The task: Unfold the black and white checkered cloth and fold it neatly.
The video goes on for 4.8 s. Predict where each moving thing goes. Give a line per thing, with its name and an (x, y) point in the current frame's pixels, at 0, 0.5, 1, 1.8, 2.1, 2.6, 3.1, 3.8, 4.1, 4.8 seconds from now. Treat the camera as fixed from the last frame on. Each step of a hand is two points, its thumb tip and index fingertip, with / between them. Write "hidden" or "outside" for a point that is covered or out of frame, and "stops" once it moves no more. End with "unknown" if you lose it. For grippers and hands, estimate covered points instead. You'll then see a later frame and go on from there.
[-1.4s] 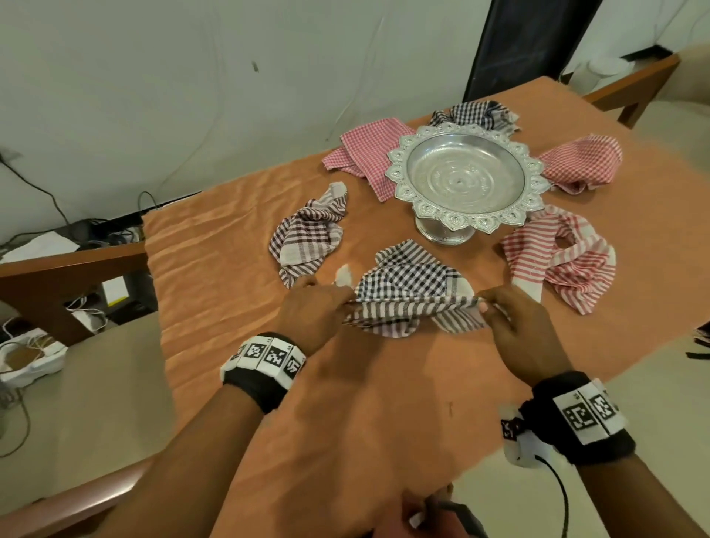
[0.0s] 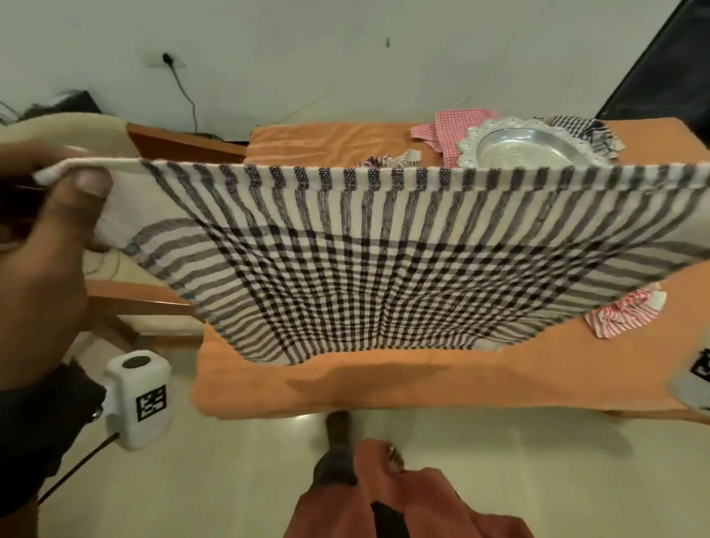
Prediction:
black and white checkered cloth: hidden (360, 313) (356, 281) (356, 289) (353, 288) (353, 288) (355, 300) (357, 311) stops

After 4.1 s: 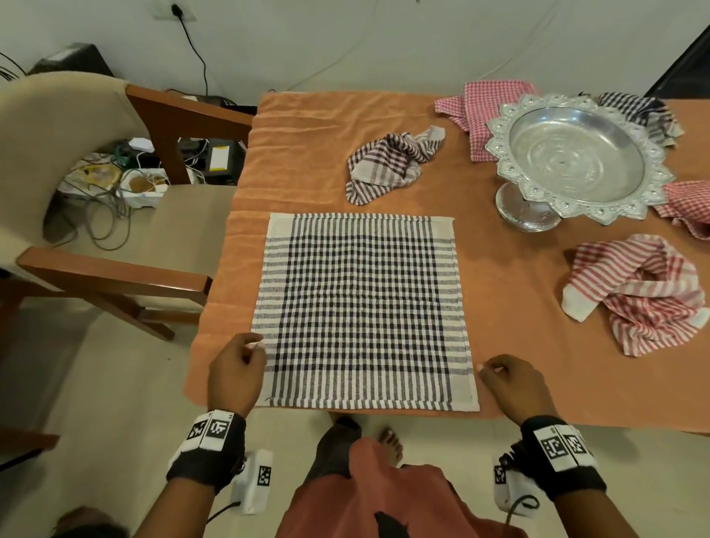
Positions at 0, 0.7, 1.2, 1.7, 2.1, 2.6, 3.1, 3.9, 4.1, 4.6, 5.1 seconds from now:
left hand: (259, 345)/(261, 336) (342, 245)/(334, 224) (324, 235)/(314, 215) (314, 234)/(302, 212) (336, 272)/(332, 247) (315, 270)/(309, 247) (336, 311)/(332, 281) (318, 315)/(305, 284) (340, 357)/(321, 314) (307, 365)/(292, 331) (276, 362)/(266, 338)
right hand: (479, 365)/(483, 371) (337, 227)/(349, 213) (369, 237)/(388, 219) (399, 233)/(423, 215) (331, 268)/(346, 249) (417, 277)/(441, 257) (336, 308)/(351, 280) (383, 315)/(407, 290) (322, 344)/(341, 314) (403, 360)/(428, 333) (422, 354)/(437, 335)

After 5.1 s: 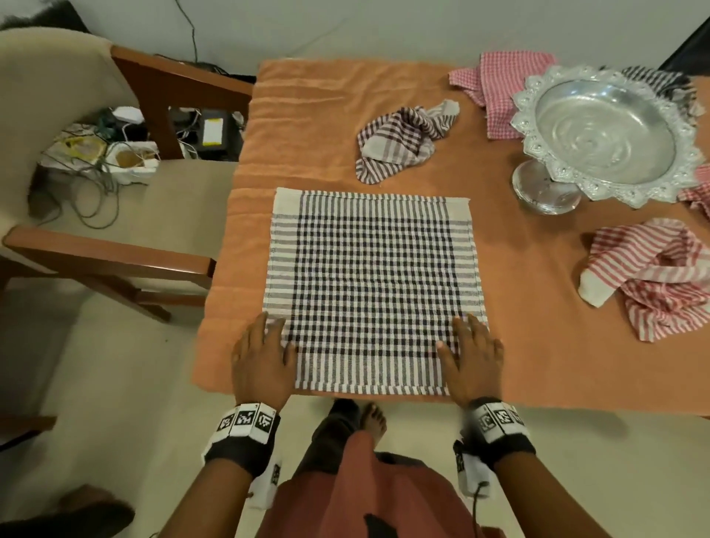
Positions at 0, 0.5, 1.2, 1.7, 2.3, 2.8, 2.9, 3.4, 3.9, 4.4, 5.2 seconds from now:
black and white checkered cloth: (374, 288) (375, 286) (373, 279) (387, 284) (408, 291) (427, 287) (427, 287) (427, 291) (431, 289) (429, 290) (401, 202)
left hand: (290, 348)/(279, 323) (266, 363)/(265, 359) (290, 402)/(288, 386) (324, 424)/(329, 404) (426, 421)/(421, 402) (486, 426)/(480, 407) (489, 432)/(485, 409) (502, 400)/(485, 396) (386, 367)/(378, 361) (389, 370)/(386, 374) (205, 237)/(203, 229)
right hand: (441, 341)/(454, 321) (318, 277)/(319, 275) (298, 257)/(296, 257) (319, 249)/(326, 251) (399, 212)/(406, 207) (461, 222)/(461, 212) (464, 224)/(464, 215) (470, 223)/(475, 208) (426, 199)/(416, 185) (387, 201)/(385, 198) (526, 167)/(531, 159)

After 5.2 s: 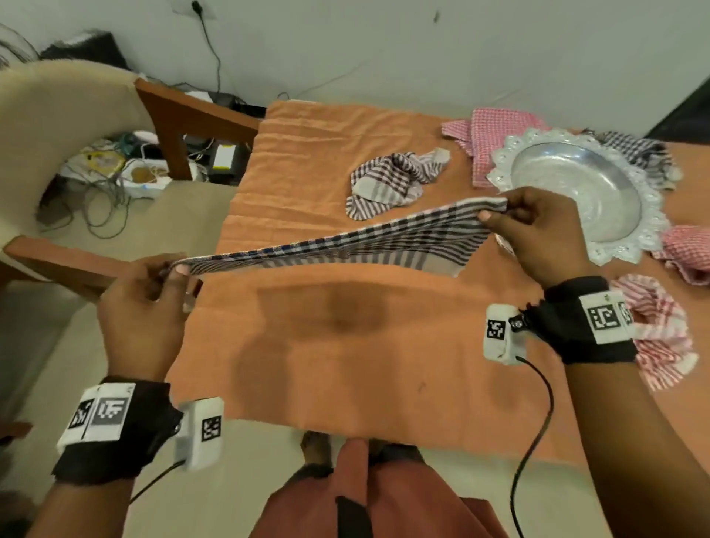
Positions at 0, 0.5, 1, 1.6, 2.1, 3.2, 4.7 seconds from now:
black and white checkered cloth: (361, 246) (353, 363) (363, 333) (362, 323) (362, 323) (362, 323) (371, 325)
left hand: (178, 265)/(179, 257) (237, 288)/(238, 286) (280, 268)/(279, 268) (351, 306)/(348, 280) (319, 296)/(309, 269) (315, 345)/(308, 313) (311, 350)/(305, 295)
right hand: (482, 222)/(487, 215) (492, 331)/(499, 333) (472, 304)/(478, 307) (352, 288)/(360, 275) (401, 306)/(416, 286) (383, 353)/(406, 327) (313, 339)/(324, 328)

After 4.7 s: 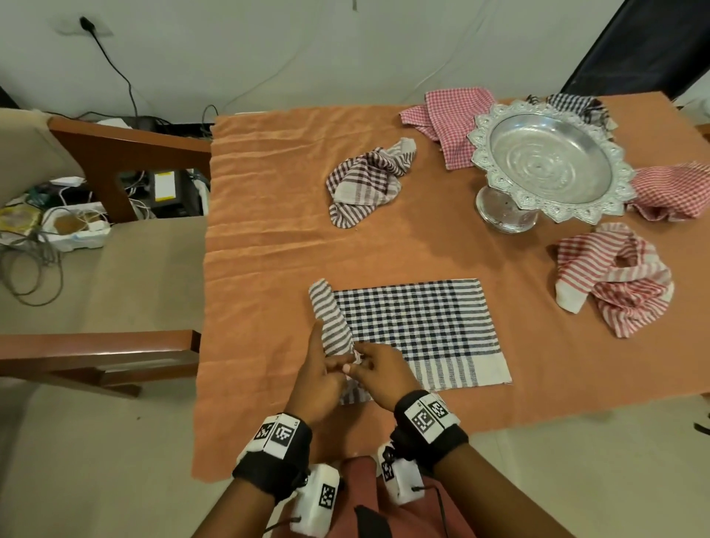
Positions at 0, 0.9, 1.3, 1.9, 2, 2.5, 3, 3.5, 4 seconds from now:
black and white checkered cloth: (405, 335) (410, 335) (433, 334) (458, 337) (462, 336) (461, 332) (445, 335) (437, 339) (429, 345)
left hand: (346, 376)/(324, 321) (338, 291)/(343, 286) (417, 276)/(417, 280) (482, 280)/(480, 280) (483, 280)/(481, 280) (449, 299)/(436, 285) (423, 368)/(415, 372) (391, 316)/(374, 308) (416, 324)/(405, 302)
right hand: (346, 365)/(350, 348) (377, 376)/(380, 365) (442, 372)/(450, 377) (505, 371)/(510, 371) (507, 370)/(510, 364) (514, 341)/(511, 342) (467, 289)/(459, 270) (497, 334)/(510, 338) (502, 333)/(501, 329)

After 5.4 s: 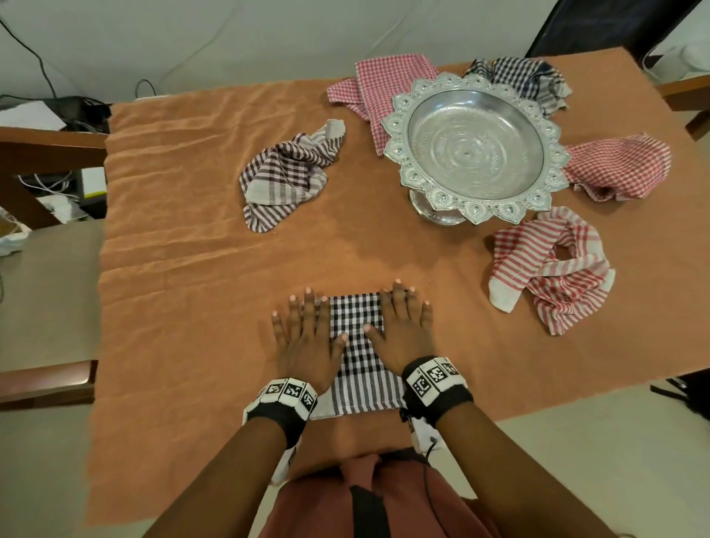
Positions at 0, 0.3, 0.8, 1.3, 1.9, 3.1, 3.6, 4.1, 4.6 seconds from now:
black and white checkered cloth: (355, 353) (355, 353) (355, 353) (364, 353) (375, 348) (373, 358) stops
left hand: (346, 334)/(325, 298) (358, 386)/(343, 338) (347, 358)/(328, 319) (312, 304)/(317, 290) (320, 360)/(326, 352) (354, 363)/(351, 334) (364, 381)/(350, 329) (375, 370)/(328, 318) (362, 357)/(339, 319)
right hand: (366, 323)/(384, 288) (333, 379)/(343, 338) (397, 367)/(407, 334) (402, 300)/(396, 288) (429, 346)/(424, 336) (371, 353)/(372, 326) (335, 371)/(340, 329) (390, 349)/(401, 311) (390, 343)/(410, 304)

